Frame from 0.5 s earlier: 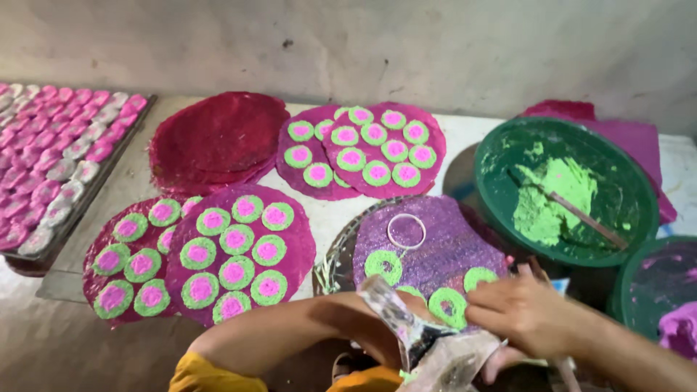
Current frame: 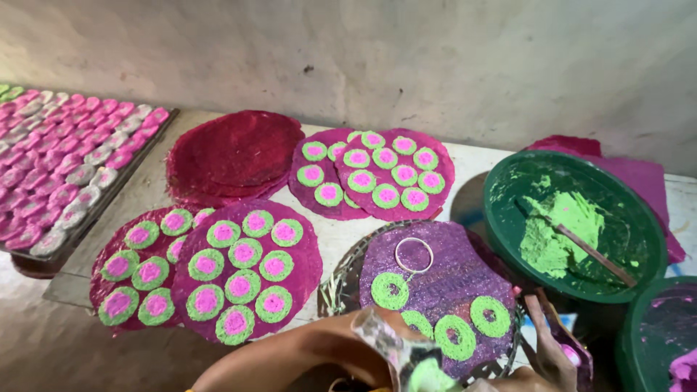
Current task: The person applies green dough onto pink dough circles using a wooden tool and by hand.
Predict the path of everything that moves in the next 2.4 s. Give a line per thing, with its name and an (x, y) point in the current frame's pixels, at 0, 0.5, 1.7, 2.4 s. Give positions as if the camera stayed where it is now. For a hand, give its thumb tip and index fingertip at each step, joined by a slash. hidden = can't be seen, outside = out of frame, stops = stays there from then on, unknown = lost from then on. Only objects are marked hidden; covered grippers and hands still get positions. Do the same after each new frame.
wooden dough press with brass nozzle: (412, 362) (400, 289) (348, 272) (394, 274)
left hand: (403, 367)/(412, 353) (395, 309)/(414, 305) (363, 285)/(364, 279) (407, 273)/(398, 244)
right hand: outside (473, 249)/(458, 234) (373, 293)/(378, 279) (482, 276)/(464, 248)

